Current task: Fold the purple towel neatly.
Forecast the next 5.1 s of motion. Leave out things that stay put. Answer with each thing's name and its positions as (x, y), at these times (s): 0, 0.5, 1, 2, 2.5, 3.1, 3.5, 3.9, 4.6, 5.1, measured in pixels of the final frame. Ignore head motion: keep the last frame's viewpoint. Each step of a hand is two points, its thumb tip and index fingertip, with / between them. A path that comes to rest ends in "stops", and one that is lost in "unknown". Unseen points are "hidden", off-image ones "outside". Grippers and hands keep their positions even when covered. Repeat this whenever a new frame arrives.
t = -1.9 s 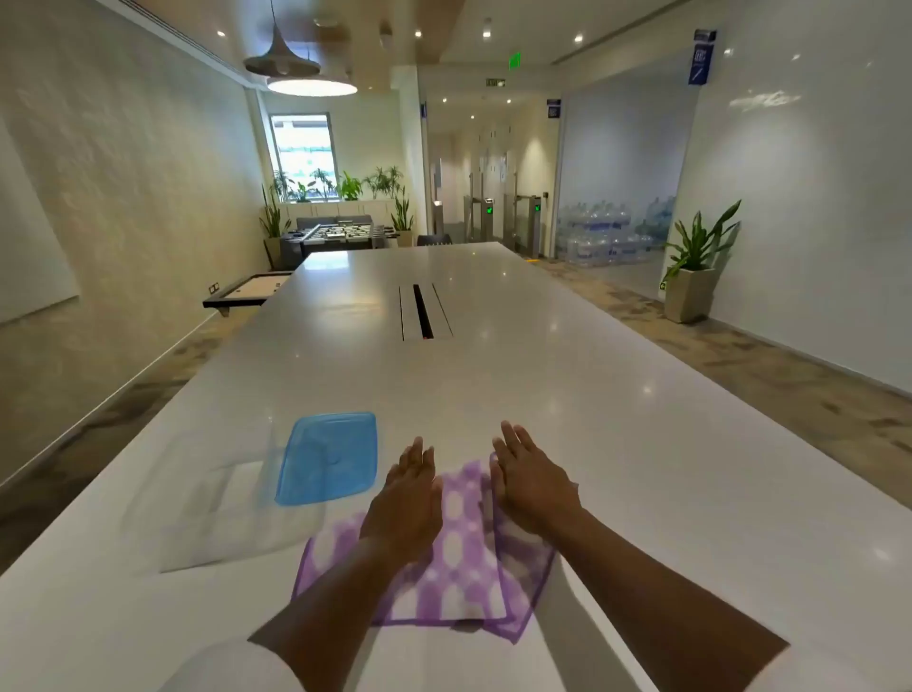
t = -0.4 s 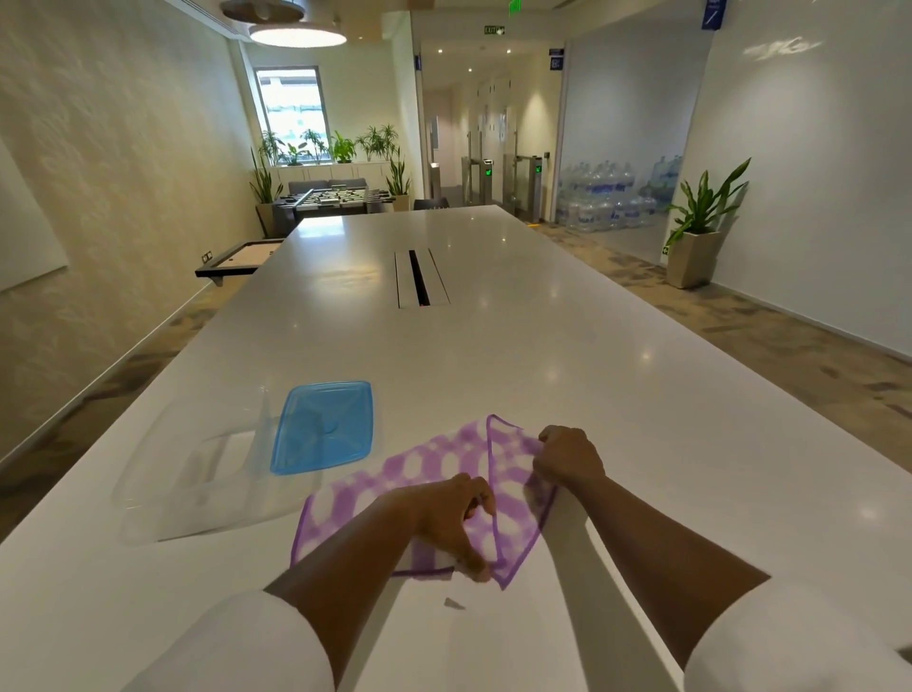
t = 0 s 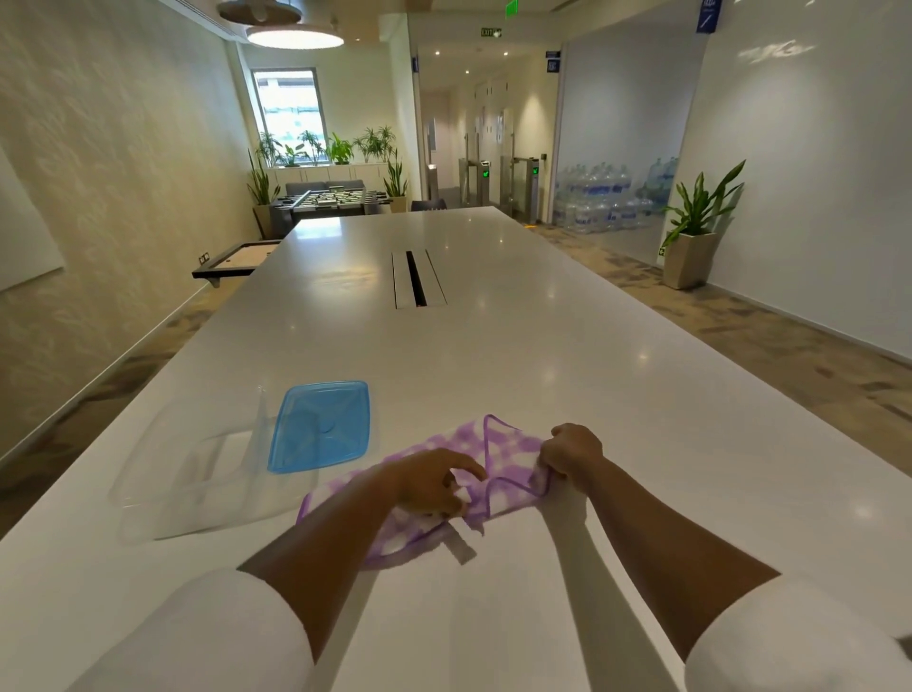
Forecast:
purple and white patterned towel: (442, 492) (444, 490) (452, 487) (446, 492) (452, 455) (468, 429) (468, 422) (469, 423) (451, 397) (439, 375)
left hand: (467, 507)/(485, 479) (483, 490)/(464, 485) (474, 523)/(465, 516) (464, 370)/(460, 351) (473, 343)/(468, 328) (466, 318)/(472, 314) (468, 315)/(474, 312) (470, 312)/(478, 309) (438, 271)/(443, 280) (376, 273)/(381, 283)
right hand: (547, 475)/(549, 451) (549, 459)/(530, 450) (536, 456)/(531, 456) (507, 408)/(488, 392) (489, 353)/(485, 351) (475, 323)/(482, 323) (480, 322)/(495, 308) (481, 319)/(483, 313) (481, 319)/(491, 334) (513, 327)/(524, 332)

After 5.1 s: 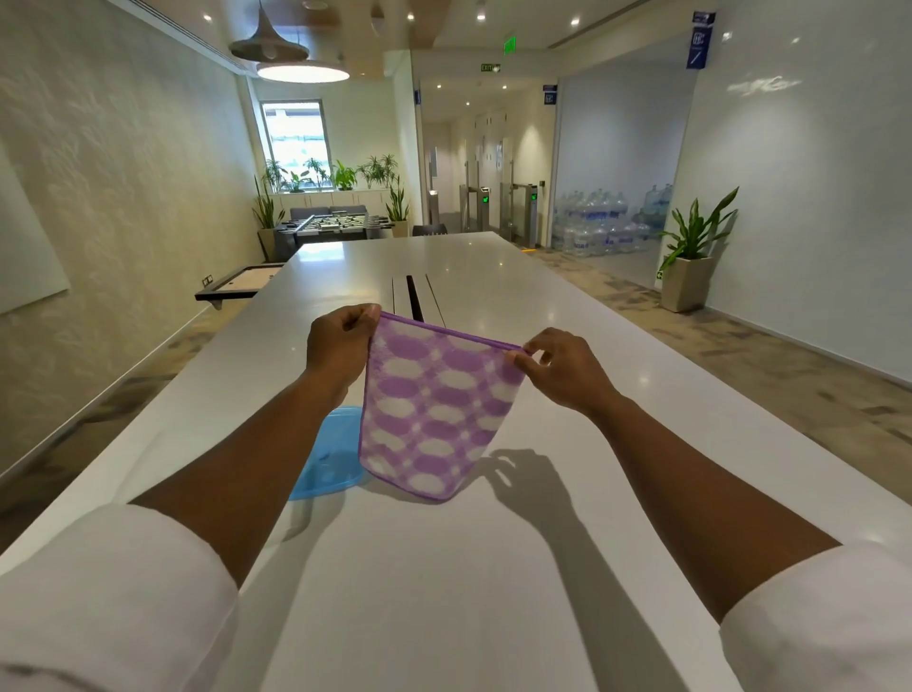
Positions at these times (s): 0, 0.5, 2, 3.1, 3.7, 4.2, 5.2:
purple and white patterned towel: (435, 404) (453, 415) (454, 476) (452, 472) stops
left hand: (374, 302)/(379, 311) (372, 321)/(374, 325) (384, 488)/(386, 491) (391, 497)/(390, 497) (423, 449)/(428, 443) (457, 459)/(450, 431) (450, 456)/(440, 439)
right hand: (510, 355)/(520, 359) (523, 332)/(518, 329) (518, 499)/(525, 490) (521, 490)/(515, 486) (498, 455)/(497, 444) (458, 458)/(462, 439) (478, 444)/(506, 439)

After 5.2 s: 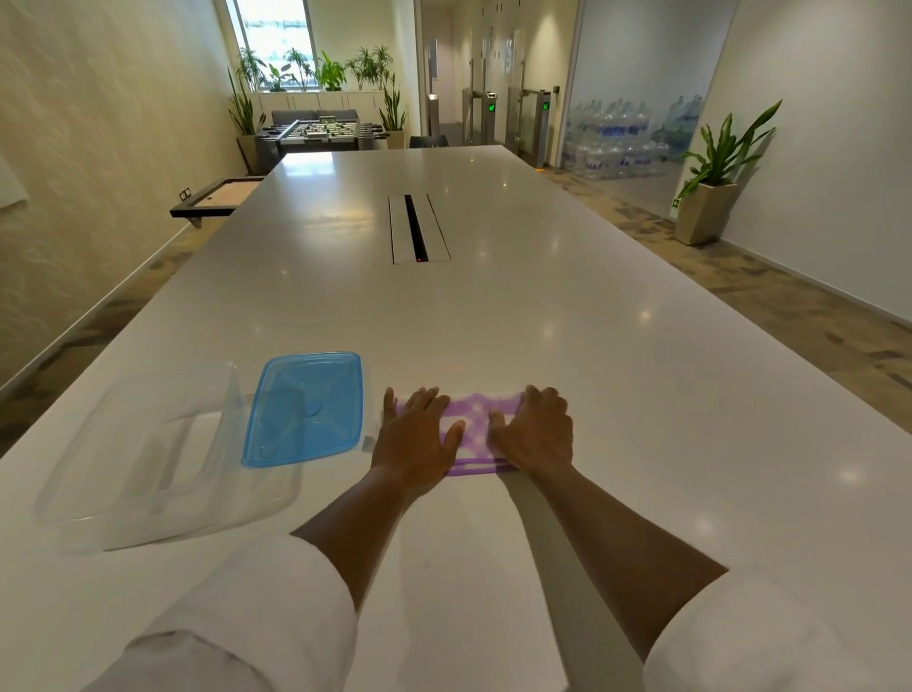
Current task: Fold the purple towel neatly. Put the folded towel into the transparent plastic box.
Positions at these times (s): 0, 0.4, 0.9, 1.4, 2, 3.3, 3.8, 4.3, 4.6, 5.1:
purple and white patterned towel: (469, 432) (474, 434) (473, 444) (451, 456) (435, 451) (426, 487) (435, 452) (427, 452) (411, 403) (287, 369)
left hand: (461, 419)/(449, 397) (454, 416)/(450, 412) (449, 427)/(456, 427) (425, 374)/(457, 429) (426, 389)/(422, 414) (458, 425)/(445, 394) (447, 417)/(434, 403) (426, 419)/(394, 406) (396, 380)/(390, 388) (246, 343)/(255, 357)
right hand: (494, 406)/(526, 399) (492, 430)/(506, 436) (500, 428)/(519, 424) (435, 420)/(444, 419) (434, 407)/(443, 394) (415, 475)/(431, 402) (413, 470)/(466, 398) (427, 472)/(452, 437) (420, 422)/(420, 388) (299, 376)/(317, 336)

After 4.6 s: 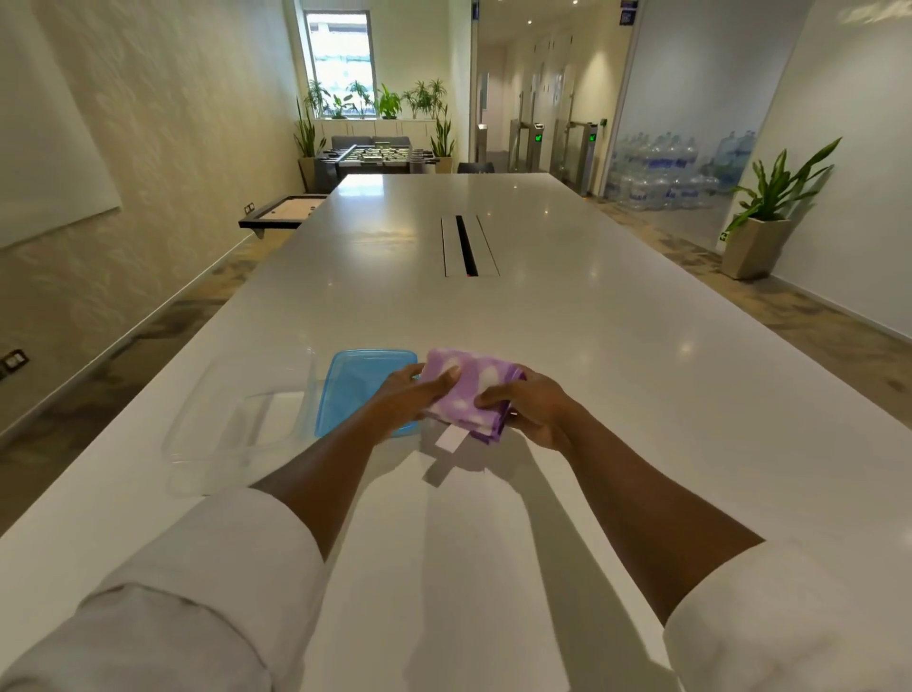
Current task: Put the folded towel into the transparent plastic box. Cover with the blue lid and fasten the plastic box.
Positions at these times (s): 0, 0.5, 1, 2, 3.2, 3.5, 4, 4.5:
purple and white patterned towel: (469, 392) (364, 353) (245, 362) (250, 440) stops
blue plastic lid: (366, 391) (366, 391) (366, 391) (366, 391) (366, 391) (368, 390) (371, 392) (388, 326)
left hand: (459, 369)/(449, 380) (336, 328)/(338, 342) (215, 335)/(218, 338) (242, 417)/(230, 396) (401, 403)/(389, 393) (423, 437)/(403, 414) (410, 406)/(408, 403) (378, 333)/(374, 334)
right hand: (477, 408)/(477, 381) (378, 358)/(392, 327) (267, 355)/(282, 342) (276, 404)/(273, 394) (417, 384)/(416, 381) (418, 403)/(418, 405) (420, 404)/(417, 406) (416, 354)/(414, 376)

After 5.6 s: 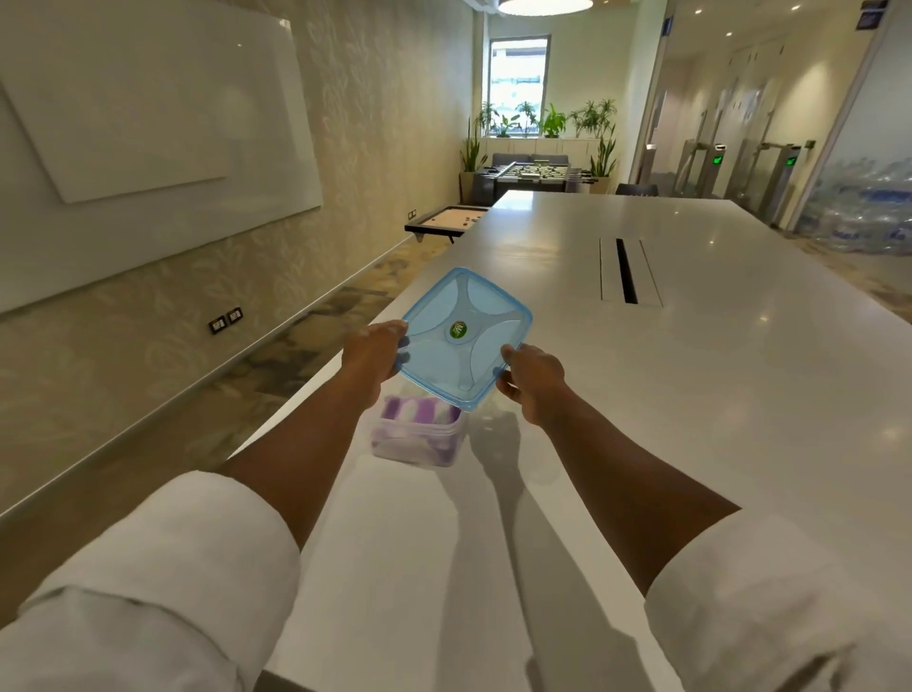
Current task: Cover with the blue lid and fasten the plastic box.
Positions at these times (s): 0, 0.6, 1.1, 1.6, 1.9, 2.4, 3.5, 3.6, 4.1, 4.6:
blue plastic lid: (462, 337) (423, 367) (423, 376) (422, 377) (423, 378) (423, 378) (426, 386) (425, 387) (426, 393) (426, 396)
left hand: (402, 324)/(405, 328) (371, 363)/(355, 382) (373, 371)/(363, 392) (369, 379)/(361, 390) (368, 384)/(370, 391) (362, 376)/(359, 396) (380, 353)/(373, 374) (386, 348)/(379, 369) (395, 327)/(384, 349) (401, 333)/(391, 351)
right hand: (504, 353)/(500, 348) (469, 370)/(466, 375) (465, 370)/(472, 371) (469, 370)/(467, 371) (471, 373)/(475, 382) (470, 372)/(476, 389) (485, 359)/(491, 383) (487, 355)/(495, 377) (479, 339)/(483, 361) (481, 344)/(483, 361)

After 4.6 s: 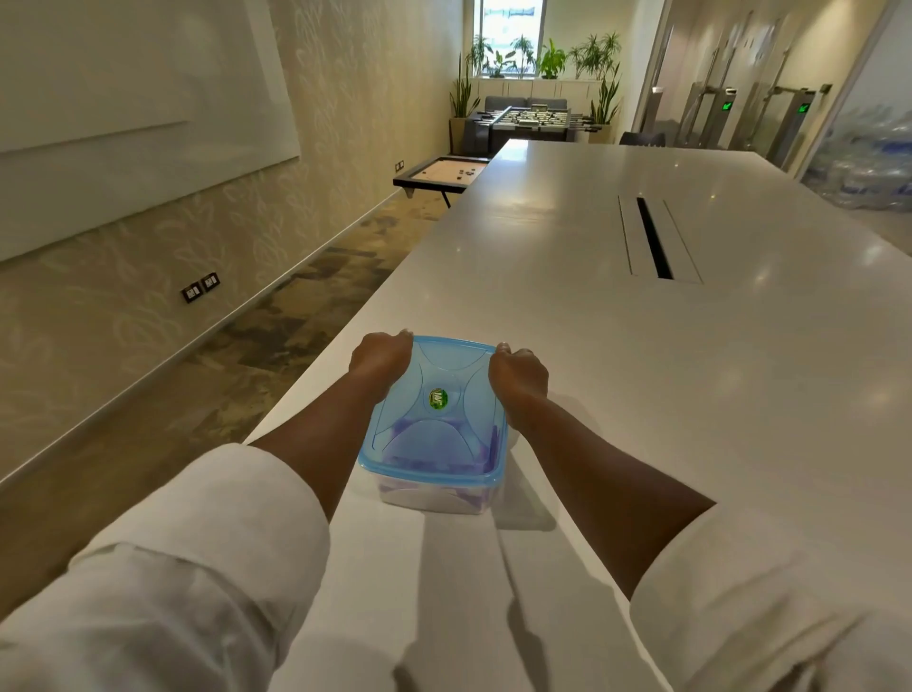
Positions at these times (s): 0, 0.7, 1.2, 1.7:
left hand: (407, 329)/(394, 349) (406, 333)/(395, 344) (408, 330)/(405, 353) (422, 327)/(411, 345)

